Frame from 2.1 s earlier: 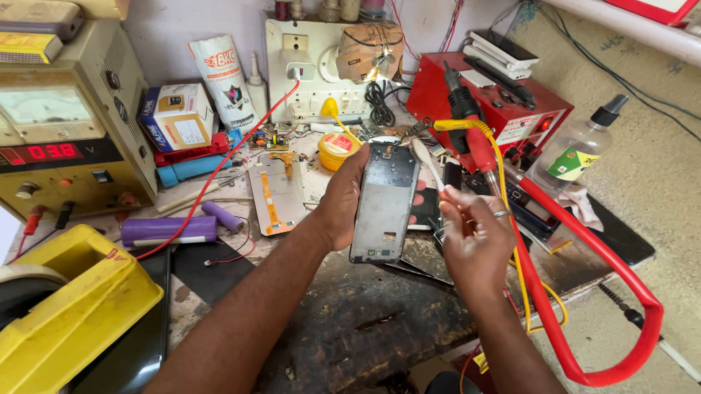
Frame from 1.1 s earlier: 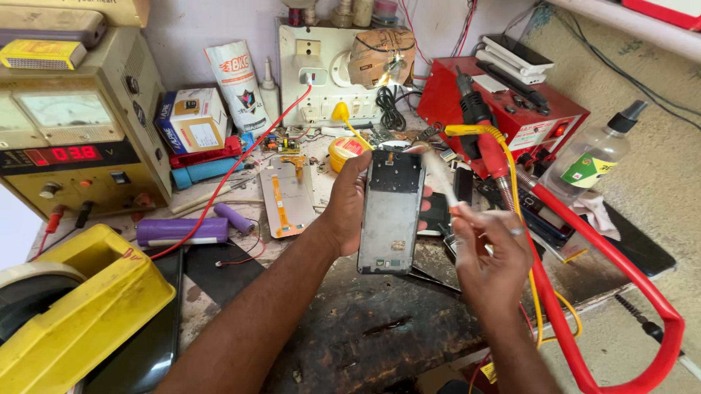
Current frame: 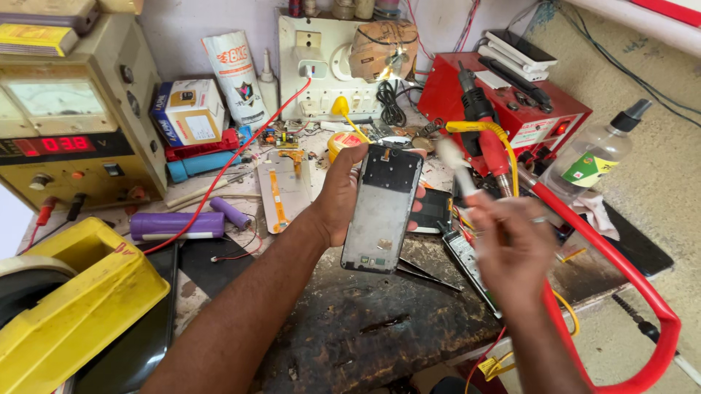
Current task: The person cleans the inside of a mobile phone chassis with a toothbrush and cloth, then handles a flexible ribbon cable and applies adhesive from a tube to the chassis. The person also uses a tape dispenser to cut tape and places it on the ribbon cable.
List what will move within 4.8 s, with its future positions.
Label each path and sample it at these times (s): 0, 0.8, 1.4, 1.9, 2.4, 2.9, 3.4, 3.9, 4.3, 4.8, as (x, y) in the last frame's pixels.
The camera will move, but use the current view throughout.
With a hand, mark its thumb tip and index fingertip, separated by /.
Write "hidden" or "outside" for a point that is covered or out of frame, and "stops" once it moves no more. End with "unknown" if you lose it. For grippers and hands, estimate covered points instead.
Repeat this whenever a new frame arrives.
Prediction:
gray and black phone chassis: (382, 209) (389, 210) (382, 231) (361, 215) (375, 209) (374, 203) (390, 258) (385, 270) (370, 272) (366, 264)
white and orange toothbrush: (475, 199) (409, 195) (391, 225) (403, 302) (440, 242) (451, 256) (419, 300) (412, 303) (444, 257) (391, 321)
left hand: (360, 141)/(420, 158) (358, 155)/(401, 152) (321, 145)/(410, 172) (318, 137)/(385, 162) (323, 124)/(390, 134) (320, 166)/(408, 169) (343, 231)/(419, 225) (344, 240)/(411, 241) (310, 219)/(401, 245) (324, 201)/(403, 239)
right hand: (474, 206)/(475, 193) (414, 205)/(417, 196) (396, 237)/(394, 226) (409, 310)/(407, 297) (414, 260)/(410, 251) (455, 281)/(446, 247) (433, 327)/(432, 296) (424, 330)/(416, 294) (446, 268)/(444, 273) (406, 337)/(398, 313)

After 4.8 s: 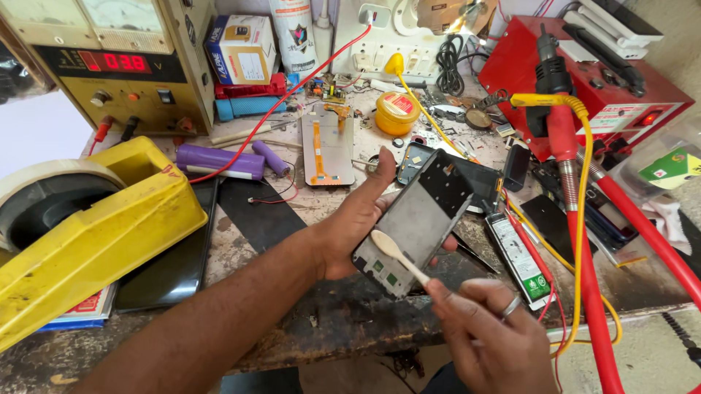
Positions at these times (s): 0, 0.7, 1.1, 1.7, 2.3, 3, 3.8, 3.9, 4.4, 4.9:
white and orange toothbrush: (430, 286) (446, 261) (441, 310) (441, 312) (471, 309) (542, 200) (456, 269) (538, 187) (534, 226) (514, 175)
left hand: (383, 149)/(457, 206) (405, 189)/(446, 217) (406, 186)/(444, 214) (405, 186)/(442, 216) (403, 186)/(439, 215) (396, 165)/(450, 198) (383, 157)/(447, 205) (383, 160)/(447, 203) (421, 220)/(449, 208) (410, 244)/(451, 209)
right hand: (443, 304)/(440, 279) (452, 289)/(446, 266) (460, 335)/(445, 307) (462, 337)/(443, 311) (489, 327)/(464, 304) (549, 214)/(553, 192) (480, 264)/(464, 242) (545, 209)/(550, 187) (542, 237)/(541, 215) (523, 196)/(521, 176)

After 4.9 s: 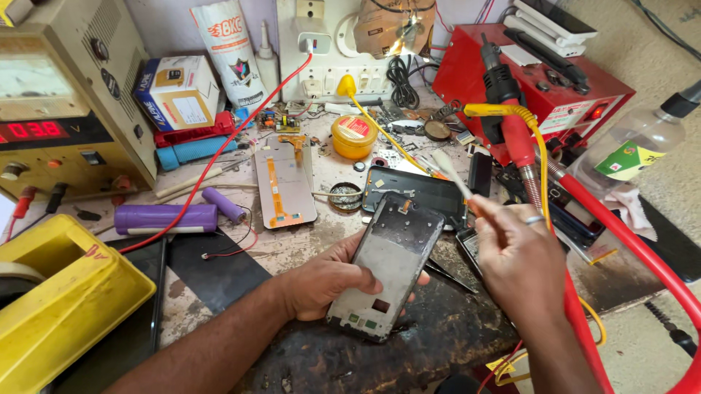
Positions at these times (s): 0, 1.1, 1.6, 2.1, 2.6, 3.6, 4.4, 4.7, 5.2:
gray and black phone chassis: (388, 266) (356, 275) (341, 298) (342, 300) (338, 302) (342, 305) (345, 310) (346, 310) (354, 312)
white and orange toothbrush: (470, 199) (460, 220) stops
pale pink cleaning cloth: (628, 212) (637, 202) (628, 199) (386, 293) (392, 296) (389, 298) (388, 293) (388, 293) (396, 286)
black metal tweezers: (449, 276) (449, 276) (449, 276) (449, 276) (437, 273) (414, 268) (430, 279) (419, 273) (417, 270)
left hand: (373, 293)/(411, 246) (371, 241)/(372, 223) (362, 259)/(361, 225) (367, 258)/(363, 223) (370, 270)/(366, 218) (368, 268)/(390, 258) (389, 276)/(383, 272) (390, 274)/(384, 267) (393, 270)/(388, 258)
right hand: (480, 221)/(476, 201) (630, 212)/(638, 210) (631, 209)/(624, 206) (387, 266)/(394, 251) (419, 253)/(418, 232) (427, 281)/(420, 271) (421, 279)/(423, 269) (426, 279)/(423, 264) (414, 278)/(417, 262)

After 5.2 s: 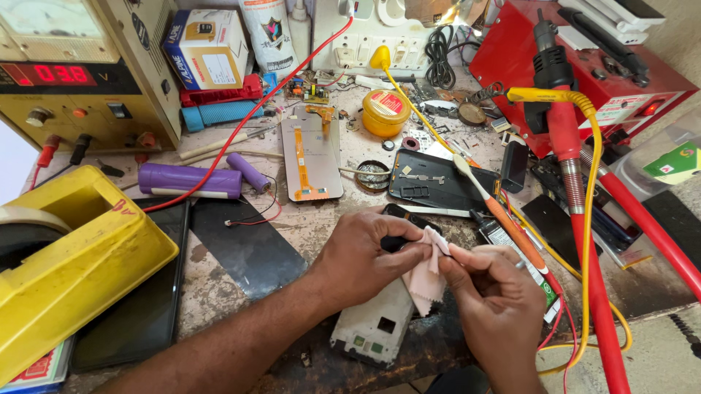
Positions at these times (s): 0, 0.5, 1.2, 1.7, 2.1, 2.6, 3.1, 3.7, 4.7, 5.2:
pale pink cleaning cloth: (427, 269) (427, 265) (433, 259) (430, 253) (429, 253) (427, 253) (430, 251) stops
black metal tweezers: (449, 255) hidden hidden (532, 229) (530, 239) (531, 245) (533, 247) (531, 243) hidden hidden
left hand: (425, 253)/(419, 240) (428, 241)/(428, 235) (409, 257)/(392, 200) (407, 258)/(384, 199) (405, 255)/(382, 198) (405, 256)/(385, 196) (407, 256)/(385, 196) (408, 256)/(384, 197) (408, 256)/(386, 197) (413, 257)/(391, 194)
right hand: (444, 263)/(450, 247) (435, 260)/(442, 258) (438, 243)/(427, 228) (440, 241)/(420, 226) (430, 242)/(421, 226) (427, 247)/(417, 228) (423, 243)/(419, 227) (424, 243)/(418, 227) (427, 241)/(422, 227) (428, 239)/(421, 226)

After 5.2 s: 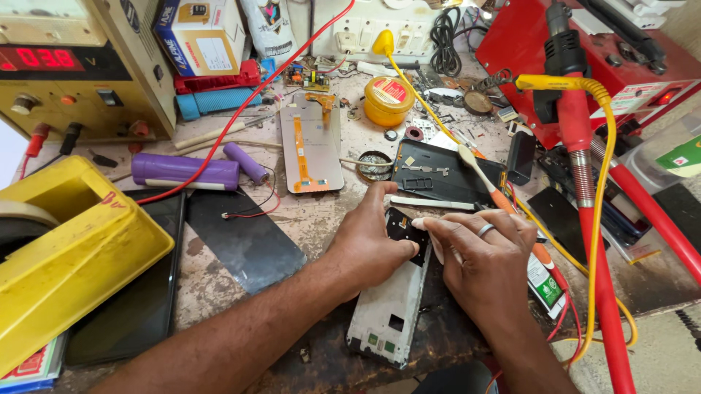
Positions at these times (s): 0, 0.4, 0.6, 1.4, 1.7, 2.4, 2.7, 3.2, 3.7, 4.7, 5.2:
pale pink cleaning cloth: (435, 241) (437, 238) (438, 239) (490, 200) (530, 193) (518, 110) (511, 158) (486, 173) stops
black metal tweezers: hidden hidden hidden (536, 234) (560, 217) (565, 228) (565, 205) (546, 256) (522, 316) (483, 275) (449, 288)
left hand: (415, 250)/(393, 185) (416, 248)/(391, 186) (416, 249)/(392, 186) (422, 270)/(389, 187) (417, 214)/(395, 167) (513, 127)/(527, 96) (473, 146)/(485, 122) outside/(384, 344) (403, 385)/(393, 329) (409, 383)/(396, 334) (407, 384)/(394, 335)
right hand: (431, 232)/(424, 218) (434, 232)/(427, 218) (432, 231)/(424, 216) (508, 216)/(512, 196) (541, 212)/(559, 182) (556, 235)/(571, 202) (551, 220)/(567, 185) (523, 233)/(508, 212) (480, 300)/(481, 270) (440, 296)/(442, 297) (424, 305)/(433, 298)

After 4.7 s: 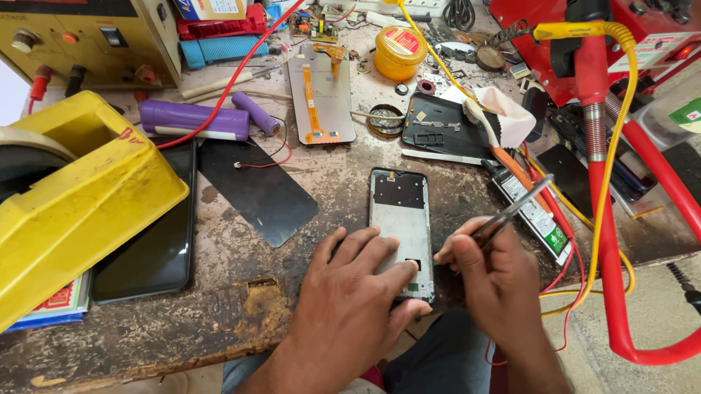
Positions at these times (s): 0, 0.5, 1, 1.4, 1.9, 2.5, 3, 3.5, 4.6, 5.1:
black metal tweezers: (501, 218) (466, 230) (479, 220) (492, 202) (455, 203) hidden hidden hidden hidden hidden
phone display panel with orange ribbon cable: (322, 100) (322, 100) (322, 100) (322, 100) (322, 100) (322, 100) (318, 98) (343, 90) (378, 150) (377, 154)
left hand: (424, 314)/(413, 271) (423, 315)/(411, 272) (423, 321)/(411, 279) (428, 319)/(414, 265) (411, 316)/(370, 221) (337, 232)/(332, 198) (273, 165)/(272, 144) (334, 152)/(288, 112) (364, 153)/(372, 146) (354, 146)/(370, 146)
right hand: (456, 238)/(457, 240) (440, 245)/(449, 240) (455, 230)/(454, 230) (473, 226)/(476, 218) (457, 227)/(474, 203) (407, 187)/(419, 166) (328, 130)/(359, 101) (386, 124)/(381, 103) (415, 207)/(411, 173) (414, 212)/(412, 176)

